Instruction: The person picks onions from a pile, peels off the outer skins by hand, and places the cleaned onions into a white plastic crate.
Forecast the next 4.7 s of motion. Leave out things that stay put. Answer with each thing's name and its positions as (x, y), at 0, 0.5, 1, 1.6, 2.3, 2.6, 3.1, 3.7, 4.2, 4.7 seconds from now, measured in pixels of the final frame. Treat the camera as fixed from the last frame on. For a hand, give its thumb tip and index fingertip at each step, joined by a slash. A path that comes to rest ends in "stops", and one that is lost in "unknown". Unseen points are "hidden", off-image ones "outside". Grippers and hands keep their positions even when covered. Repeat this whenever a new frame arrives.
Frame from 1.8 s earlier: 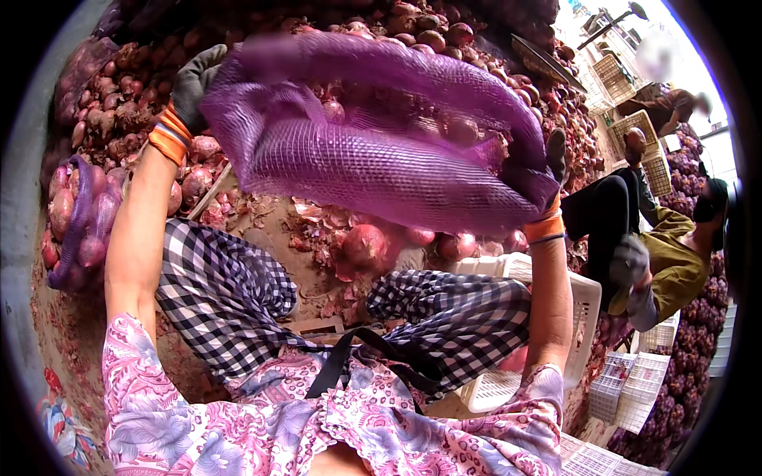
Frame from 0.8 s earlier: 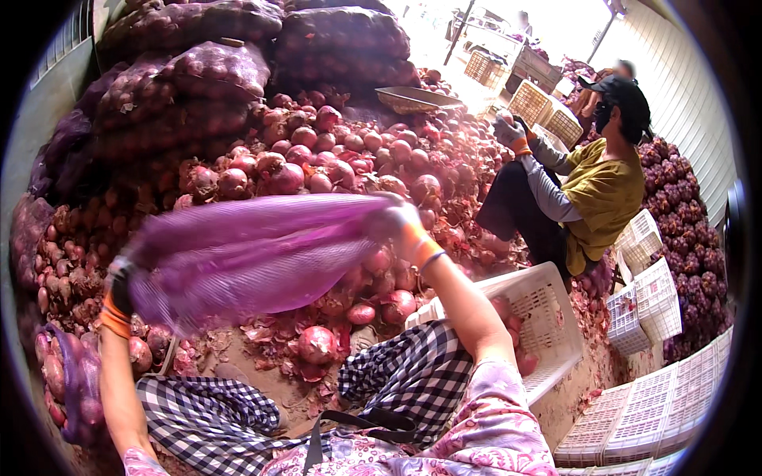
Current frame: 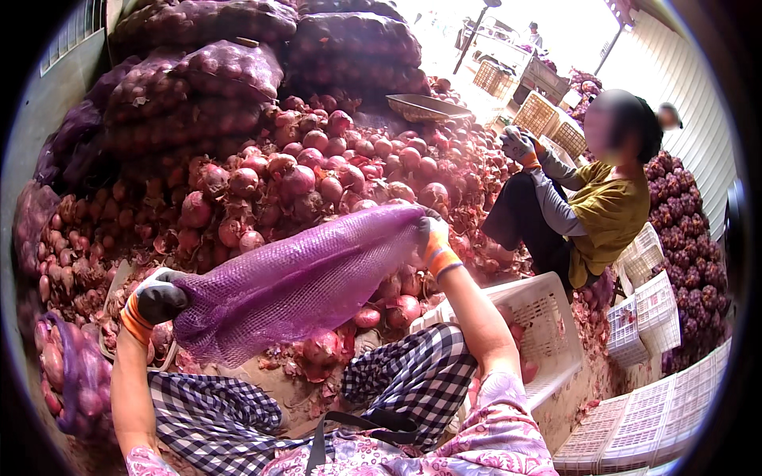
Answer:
purple mesh bag: (298, 280) (266, 276) (256, 263) (276, 260) (277, 267) (284, 257) (300, 267) (235, 296) (249, 272) (281, 257)
left hand: (155, 277)/(168, 277) (160, 253)/(155, 234) (132, 244)/(124, 227) (168, 278)/(176, 263) (191, 271)/(175, 226) (164, 267)/(167, 238) (180, 279)/(186, 267) (130, 255)/(121, 235) (131, 265)/(132, 253) (153, 254)/(158, 226)
right hand: (409, 212)/(404, 202) (347, 258)/(354, 211) (354, 284)/(337, 259) (386, 240)/(381, 223) (349, 259)/(344, 239) (374, 232)/(363, 221) (400, 217)/(399, 199) (329, 344)/(306, 324) (363, 271)/(355, 255) (408, 211)/(400, 195)

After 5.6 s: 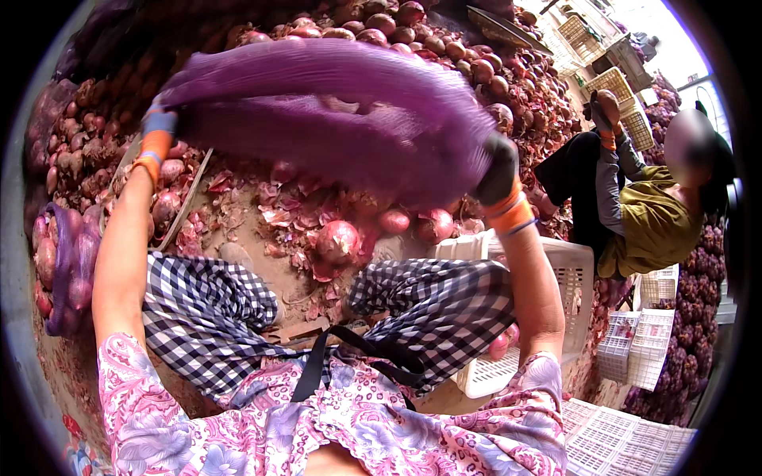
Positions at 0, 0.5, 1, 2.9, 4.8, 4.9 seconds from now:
purple mesh bag: (333, 117) (345, 157) (271, 140) (317, 150) (298, 122) (322, 131)
left hand: (170, 110)/(166, 90) (224, 161)/(241, 159) (120, 96)/(132, 77) (254, 142)/(233, 81) (154, 118)/(170, 113) (170, 137)/(183, 125)
right hand: (485, 135)/(453, 125) (465, 143)/(462, 129) (405, 179)/(368, 133) (424, 109)/(391, 109) (437, 108)/(448, 85) (452, 106)/(454, 89)

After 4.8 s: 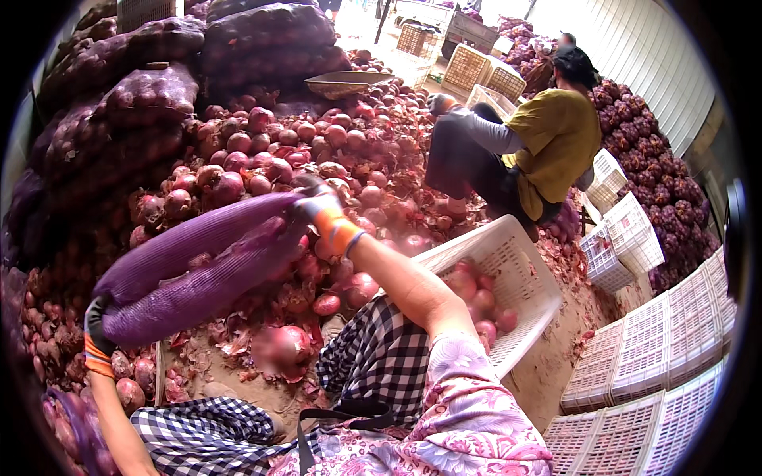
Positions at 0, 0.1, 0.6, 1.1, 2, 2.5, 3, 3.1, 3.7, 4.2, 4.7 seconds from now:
purple mesh bag: (200, 268) (219, 267) (184, 298) (188, 311) (203, 270) (216, 292) (188, 270) (214, 271) (182, 270) (192, 302) (204, 321)
left hand: (101, 301)/(110, 293) (119, 314)/(124, 301) (77, 287)/(89, 276) (77, 294)/(88, 282) (112, 285)/(119, 273) (171, 314)/(143, 282) (109, 296)/(115, 276) (132, 313)/(138, 293) (88, 297)/(92, 282) (89, 308)/(99, 297) (100, 290)/(110, 289)
right hand: (289, 203)/(291, 178) (301, 193)/(298, 177) (265, 281)/(252, 259) (254, 300)/(232, 286) (276, 228)/(263, 217) (263, 224)/(245, 222) (296, 221)/(284, 201) (307, 198)/(296, 184) (285, 223)/(278, 208) (249, 249)/(222, 206) (246, 306)/(209, 295)

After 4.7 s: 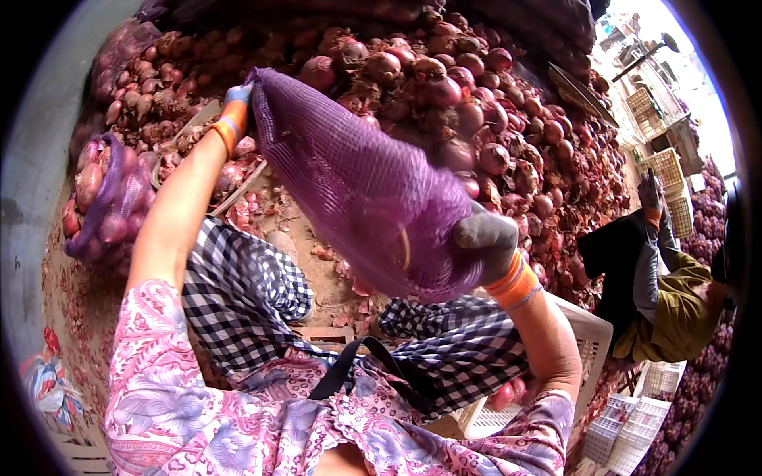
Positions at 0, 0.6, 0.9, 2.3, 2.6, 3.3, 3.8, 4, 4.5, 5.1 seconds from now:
purple mesh bag: (363, 190) (419, 185) (323, 78) (185, 277) (209, 253) stops
glossy purple-red onion: hidden hidden hidden hidden (426, 228) (384, 202) (401, 220) (404, 231) (355, 210) (344, 202)
red onion: hidden hidden hidden hidden (468, 191) (468, 191) (468, 191) (468, 191) (490, 218) (421, 200)
left hand: (260, 83)/(271, 89) (359, 212)/(362, 217) (281, 155)/(283, 142) (164, 332)/(160, 314) (220, 295)/(218, 282) (381, 175)/(387, 173) (398, 190)/(405, 189) (400, 202)/(408, 205) (352, 190)/(344, 182) (417, 176)/(432, 179)
right hand: (466, 234)/(416, 182) (531, 104)/(517, 98) (405, 51)/(388, 38) (463, 207)/(458, 190) (441, 224)/(448, 196) (388, 191)/(402, 166) (436, 206)/(435, 197) (428, 217)/(426, 215) (475, 222)/(503, 214) (407, 241)/(410, 233)

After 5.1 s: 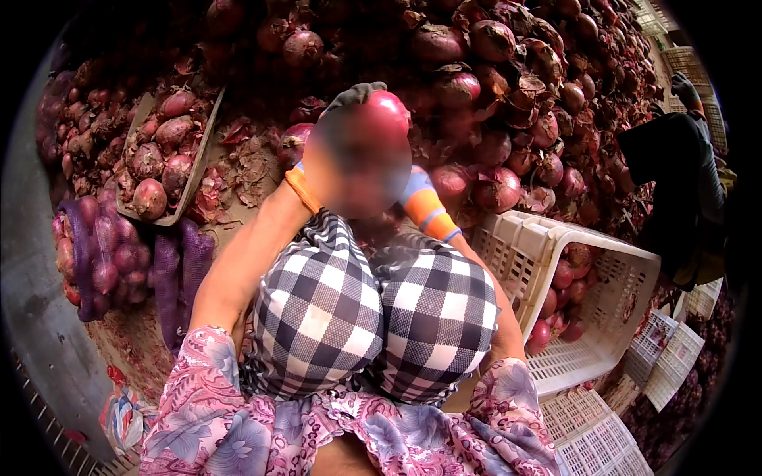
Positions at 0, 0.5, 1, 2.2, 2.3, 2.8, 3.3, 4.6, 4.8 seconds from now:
red onion: (379, 125) (390, 130) (367, 123) (576, 272) hidden hidden hidden hidden hidden
round purple-red onion: (457, 89) (457, 89) (457, 89) (457, 89) (457, 89) (424, 119) (361, 145) (491, 181) (618, 304)
left hand: (356, 96)/(385, 91) (354, 122)/(356, 129) (345, 93)/(368, 89) (384, 141)/(388, 142) (381, 143)/(385, 143) (400, 148)/(394, 106) (327, 111)/(347, 110) (373, 182)/(399, 151) (380, 177)/(384, 142)
right hand: (384, 174)/(387, 160) (411, 118)/(401, 100) (377, 152)/(392, 106) (528, 205)/(542, 187) (464, 146)/(487, 131) (433, 116)/(442, 99) (380, 149)/(391, 104) (519, 191)/(502, 167) (558, 186)/(542, 174)

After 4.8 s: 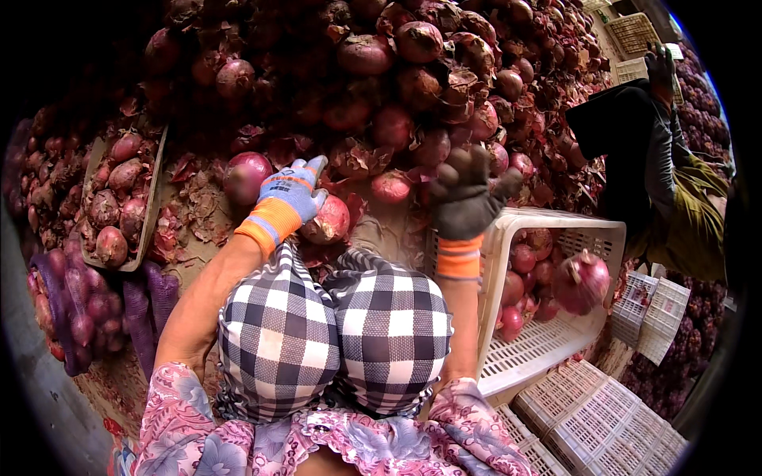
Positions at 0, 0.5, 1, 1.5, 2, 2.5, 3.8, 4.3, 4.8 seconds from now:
red onion with flaky skin: (419, 87) (416, 81) (356, 100) (159, 218) hidden hidden hidden hidden hidden
large red onion with dry skin: hidden hidden hidden hidden hidden (428, 145) (392, 153) (290, 167) (315, 186)
left hand: (321, 195)/(322, 160) (334, 200)/(327, 174) (283, 140)/(312, 141) (139, 209)/(150, 190) (78, 236)/(72, 232) (102, 226)/(92, 215) (300, 198)/(293, 148) (257, 148)/(275, 134) (292, 168)/(301, 141)
right hand: (499, 177)/(479, 168) (412, 94)/(435, 71) (370, 109)/(393, 76) (282, 179)/(267, 142) (350, 207)/(347, 184) (397, 171)/(411, 153) (402, 157)/(412, 139) (319, 152)/(319, 120) (339, 159)/(333, 144)

